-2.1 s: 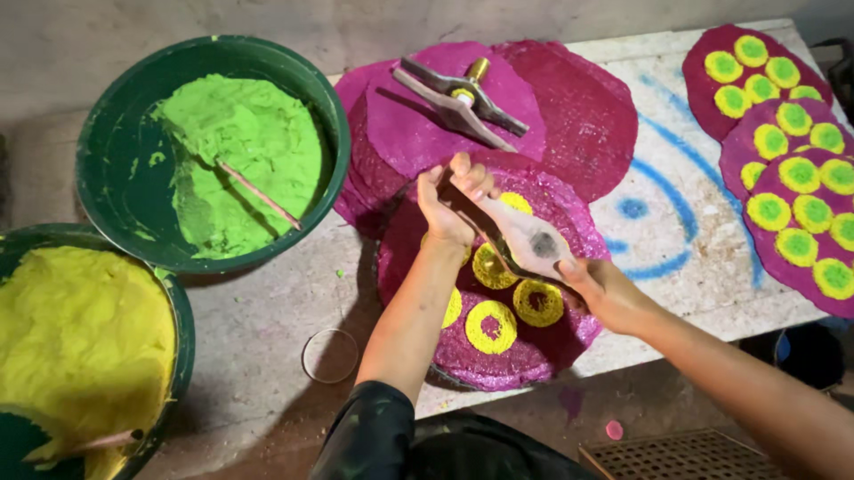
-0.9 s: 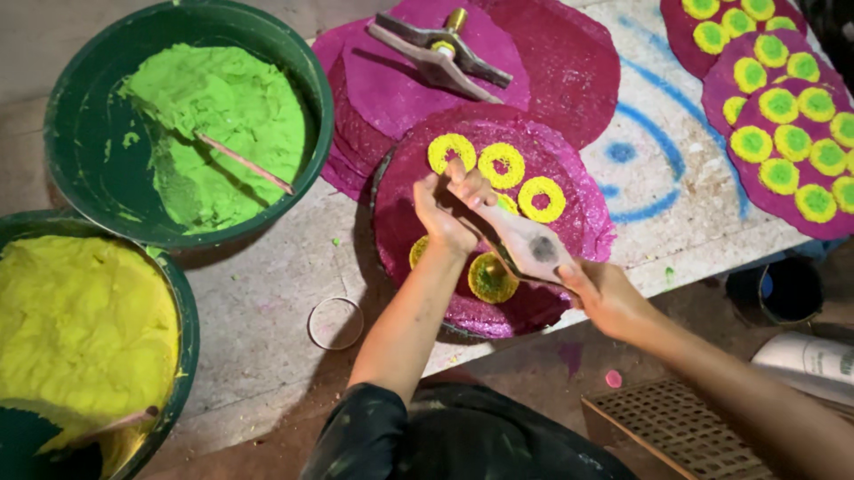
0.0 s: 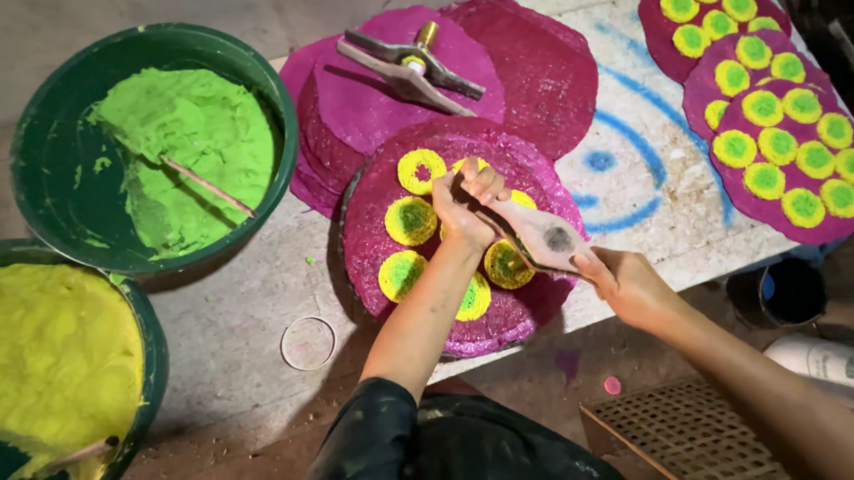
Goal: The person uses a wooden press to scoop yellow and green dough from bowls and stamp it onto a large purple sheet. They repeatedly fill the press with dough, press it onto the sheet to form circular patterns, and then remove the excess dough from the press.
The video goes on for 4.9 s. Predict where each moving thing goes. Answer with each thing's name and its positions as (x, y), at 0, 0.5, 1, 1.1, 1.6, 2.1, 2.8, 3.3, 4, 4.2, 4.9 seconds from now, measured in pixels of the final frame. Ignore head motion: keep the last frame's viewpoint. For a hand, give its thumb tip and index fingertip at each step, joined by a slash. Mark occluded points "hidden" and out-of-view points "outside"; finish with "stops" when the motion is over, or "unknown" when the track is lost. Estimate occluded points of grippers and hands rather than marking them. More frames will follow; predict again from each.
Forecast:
wooden dough press with brass barrel: (543, 240) (550, 200) (537, 193) (527, 188) (487, 165) (493, 157) (503, 128) outside (89, 321) (33, 230) (114, 201)
left hand: (452, 169)/(467, 178) (454, 126)/(469, 135) (445, 124)/(465, 134) (431, 110)/(459, 123) (385, 95)/(411, 107) (394, 87)/(433, 93) (431, 200)/(432, 159) (377, 478)/(373, 465) (98, 358)/(131, 330) (76, 242)/(74, 230) (150, 209)/(124, 178)
right hand: (576, 257)/(577, 269) (587, 218)/(588, 238) (566, 208)/(565, 214) (562, 205)/(552, 215) (520, 181)/(524, 181) (527, 175)/(527, 176) (523, 179)/(521, 170) outside/(424, 427) (147, 148)/(66, 122) (199, 140)/(190, 107) (159, 202)/(116, 202)

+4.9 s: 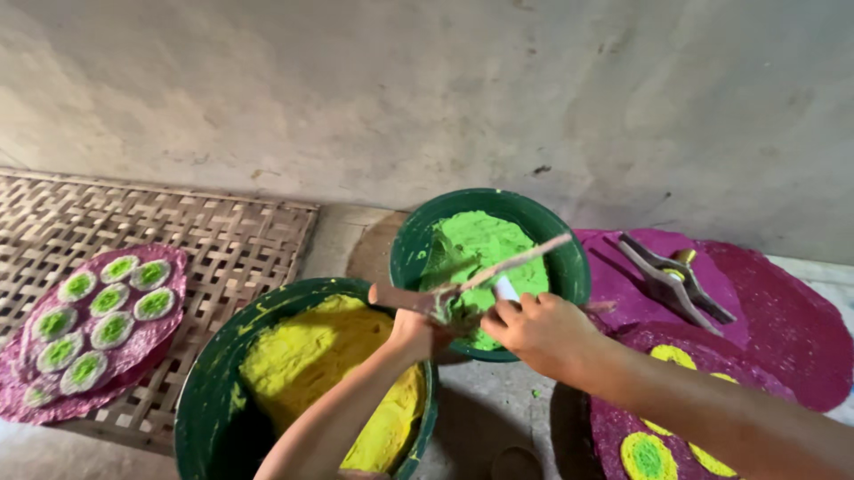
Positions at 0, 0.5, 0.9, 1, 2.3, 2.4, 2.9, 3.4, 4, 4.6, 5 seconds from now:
wooden dough press with brass barrel: (447, 300) (424, 272) (433, 272) (433, 276) (539, 412) (549, 441) outside (781, 413) (722, 390) (675, 290) (609, 286)
wooden stick spatula with green dough: hidden (480, 321) (488, 322) (505, 324) (485, 249) stops
left hand: (470, 317)/(458, 287) (441, 283)/(425, 245) (444, 286)/(419, 240) (444, 290)/(429, 249) (552, 458)/(559, 422) (565, 478)/(584, 461) outside (708, 289)/(750, 305) (667, 286)/(684, 300) (649, 350)/(652, 337) (606, 424)/(593, 384)
right hand: (519, 330)/(491, 316) (515, 358)/(497, 321) (518, 355)/(508, 322) (539, 349)/(526, 322) (665, 458)/(659, 392) outside/(644, 461) outside outside (788, 418)/(779, 463) (721, 335)/(733, 324) (675, 314)/(693, 291)

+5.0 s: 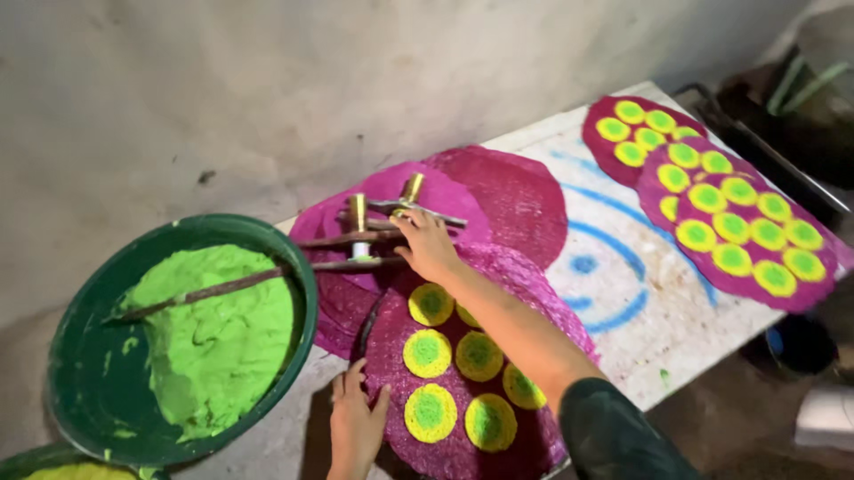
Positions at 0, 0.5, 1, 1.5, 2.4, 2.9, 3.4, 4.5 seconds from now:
wooden dough press with brass barrel: (358, 248) (358, 245) (358, 245) (358, 245) (358, 245) (358, 245) (358, 245) (377, 227)
round magenta mesh sheet with dough rounds: (478, 360) (475, 355) (480, 362) (485, 364) (574, 307) (666, 229) (634, 172) (604, 157)
left hand: (388, 388)/(363, 360) (367, 384)/(356, 376) (367, 381)/(360, 379) (367, 387)/(358, 386) (457, 303)/(443, 296) (571, 204)/(566, 200) (555, 171)/(544, 162) (491, 411)/(470, 383)
right hand: (394, 252)/(397, 222) (548, 323)/(549, 308) (548, 318)/(552, 316) (555, 319)/(553, 305) (646, 267)/(648, 262) (743, 196)/(749, 193) (689, 164)/(696, 151) (423, 237)/(413, 209)

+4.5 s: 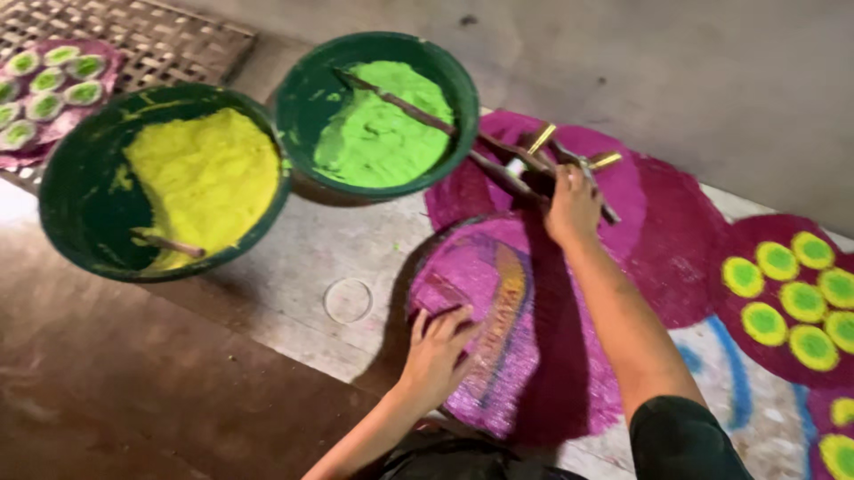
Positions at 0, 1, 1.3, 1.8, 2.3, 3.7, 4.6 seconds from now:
wooden dough press with brass barrel: (520, 163) (748, 349) outside (845, 416) (783, 386) (501, 297) (515, 309)
round pink printed mesh sheet: (514, 324) (537, 318) (655, 150) (539, 307) stops
thin white ring mould: (348, 300) (348, 300) (348, 300) (348, 300) (349, 308) (472, 315) (472, 315)
left hand: (468, 355)/(474, 322) (475, 237)/(475, 241) (575, 206)/(597, 198) (522, 375)/(543, 376) (364, 337)/(362, 319) (402, 230)/(423, 241) (427, 240)/(448, 245)
right hand: (548, 200)/(562, 171) (691, 393)/(718, 384) (762, 445)/(795, 440) (758, 446)/(788, 437) (704, 419)/(719, 394) (538, 306)/(556, 356) (557, 323)/(568, 364)

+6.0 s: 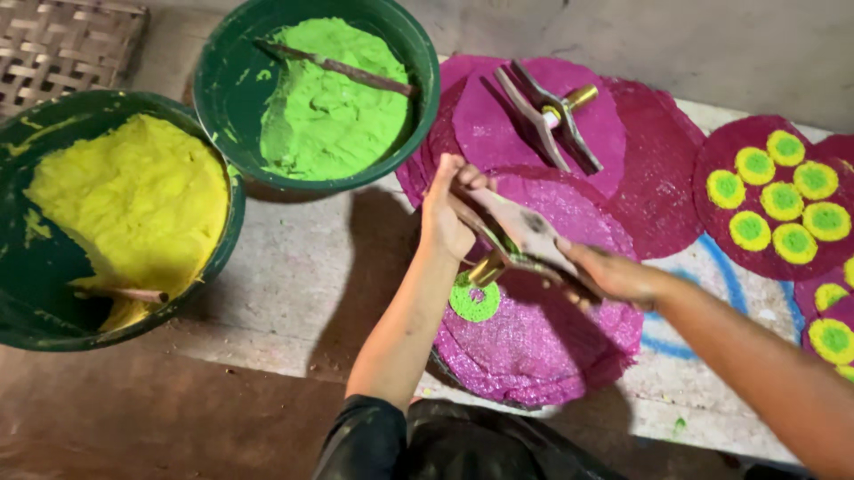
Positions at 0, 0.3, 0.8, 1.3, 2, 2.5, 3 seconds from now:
wooden dough press with brass barrel: (520, 240) (484, 212) (499, 203) (507, 219) (662, 234) (626, 329) hidden
thin white ring mould: (465, 296) (465, 296) (465, 296) (479, 266) (498, 226) (553, 223) (553, 223)
left hand: (441, 160)/(459, 167) (396, 152)/(408, 171) (417, 147)/(425, 166) (432, 159)/(440, 177) (504, 246)/(475, 185) (625, 378)/(656, 334) outside
right hand: (565, 240)/(559, 283) (522, 219)/(548, 258) (531, 212)/(549, 235) (547, 222)/(564, 249) (692, 286)/(637, 297) (682, 397)/(687, 348) outside

